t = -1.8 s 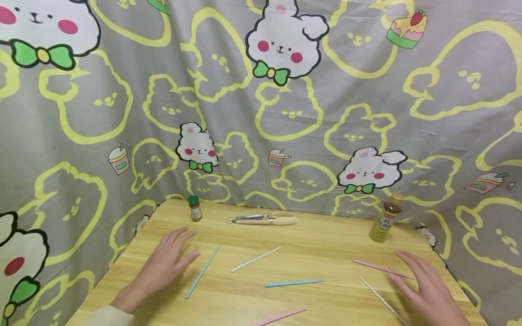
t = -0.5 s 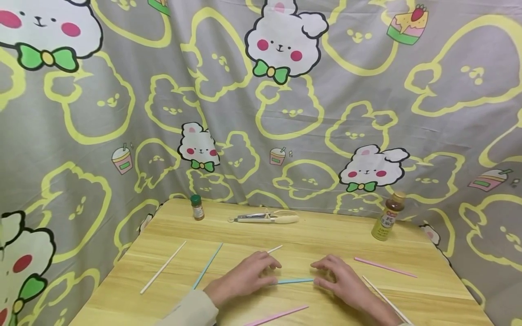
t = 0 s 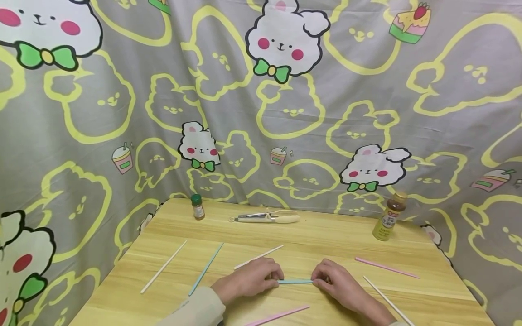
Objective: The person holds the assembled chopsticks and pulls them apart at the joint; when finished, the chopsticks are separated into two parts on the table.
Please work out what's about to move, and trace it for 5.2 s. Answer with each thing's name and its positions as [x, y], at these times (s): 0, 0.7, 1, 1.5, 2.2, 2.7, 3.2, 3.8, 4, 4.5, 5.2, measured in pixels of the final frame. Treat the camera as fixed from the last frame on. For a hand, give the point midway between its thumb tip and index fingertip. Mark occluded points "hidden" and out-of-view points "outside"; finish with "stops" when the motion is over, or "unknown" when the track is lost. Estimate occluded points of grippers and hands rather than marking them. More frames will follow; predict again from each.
blue chopstick handle half: [284, 282] [285, 273] [288, 273] [290, 275] [244, 251] [253, 240] [261, 234] stops
blue chopstick tip half: [308, 282] [308, 275] [307, 276] [306, 277] [343, 264] [329, 250] [316, 237] [307, 239] stops
left hand: [281, 287] [284, 276] [288, 276] [289, 279] [244, 254] [253, 242] [260, 235] [263, 236] [264, 238] [264, 238] [231, 241]
right hand: [313, 284] [310, 280] [308, 283] [307, 284] [346, 267] [331, 253] [319, 240] [311, 242] stops

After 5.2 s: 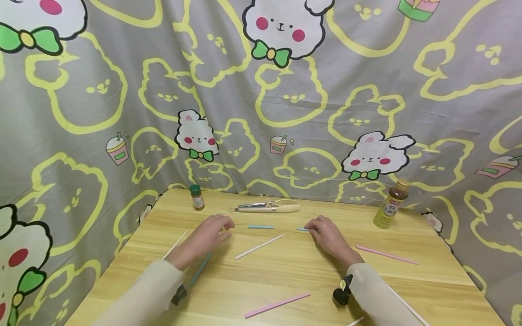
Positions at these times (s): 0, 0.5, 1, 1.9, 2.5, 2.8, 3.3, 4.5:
blue chopstick handle half: [198, 274] [198, 274] [206, 256] [273, 259] [267, 256] [249, 243] [252, 230] [263, 234]
blue chopstick tip half: [209, 256] [215, 246] [223, 242] [291, 260] [309, 258] [334, 247] [328, 236] [309, 237]
left hand: [231, 233] [208, 259] [207, 258] [272, 262] [264, 258] [245, 247] [248, 233] [257, 236]
right hand: [309, 233] [309, 232] [311, 222] [287, 262] [309, 263] [335, 251] [329, 238] [313, 240]

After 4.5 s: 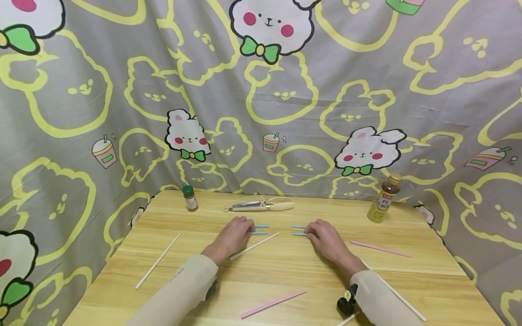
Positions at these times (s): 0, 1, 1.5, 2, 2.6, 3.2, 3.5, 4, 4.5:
white chopstick handle half: [243, 252] [244, 250] [249, 249] [269, 260] [271, 262] [247, 241] [247, 239] [256, 239] [257, 242]
white chopstick tip half: [267, 239] [268, 239] [275, 244] [290, 260] [290, 262] [325, 244] [323, 243] [309, 242] [302, 243]
left hand: [252, 236] [242, 255] [245, 255] [264, 263] [267, 265] [242, 245] [242, 242] [250, 242] [252, 244]
right hand: [307, 237] [306, 237] [306, 230] [291, 253] [291, 267] [320, 246] [322, 245] [310, 245] [303, 247]

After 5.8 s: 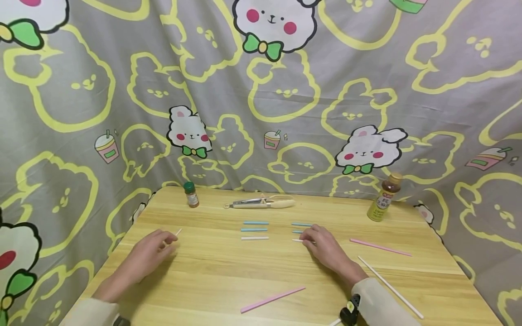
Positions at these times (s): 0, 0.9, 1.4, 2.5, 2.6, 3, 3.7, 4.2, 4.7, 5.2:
white chopstick handle half: hidden [177, 255] [241, 259] [254, 256] [255, 256] [229, 245] [259, 246] stops
white chopstick tip half: [175, 236] [200, 243] [267, 254] [293, 259] [295, 259] [331, 242] [304, 249] [301, 247] [301, 247] [308, 249]
left hand: [175, 246] [180, 258] [239, 260] unknown
right hand: [303, 244] [304, 235] [278, 245] unknown

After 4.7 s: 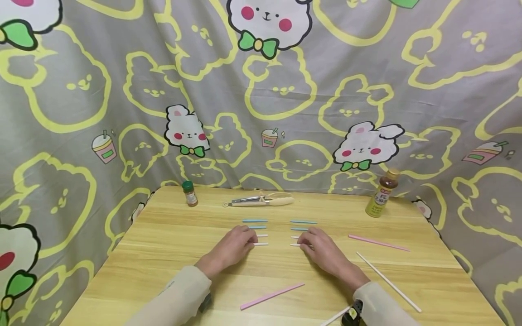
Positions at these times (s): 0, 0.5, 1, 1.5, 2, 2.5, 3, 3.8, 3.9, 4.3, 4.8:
white chopstick handle half: [404, 296] hidden hidden hidden [341, 248] [284, 246] [274, 253] [243, 246] [242, 246] [249, 253] [259, 255]
white chopstick tip half: [372, 266] [369, 264] [367, 261] [360, 254] [344, 226] [313, 232] [304, 250] [323, 248] [327, 249] [321, 255] [307, 255]
left hand: [254, 247] [255, 247] [255, 247] [255, 247] [255, 247] [271, 243] [270, 257] [244, 251] [239, 249] [247, 256] [253, 257]
right hand: [301, 248] [345, 248] [371, 269] [367, 259] [342, 229] [311, 236] [299, 254] [321, 253] [328, 253] [319, 258] [307, 258]

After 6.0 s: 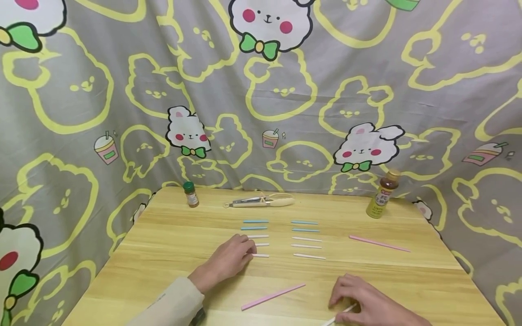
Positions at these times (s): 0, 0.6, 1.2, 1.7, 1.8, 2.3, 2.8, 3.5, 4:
white chopstick handle half: [328, 322] [303, 302] [276, 260] [259, 254] [243, 247] [251, 260] [253, 266] stops
white chopstick tip half: [347, 311] [328, 292] [304, 259] [314, 256] [333, 252] [318, 264] [305, 263] stops
left hand: [253, 258] [258, 257] [275, 266] [253, 258] [241, 253] [246, 264] [246, 270] [254, 275] [264, 303]
right hand: [334, 315] [328, 296] [302, 263] [320, 259] [327, 258] [316, 267] [303, 268] stops

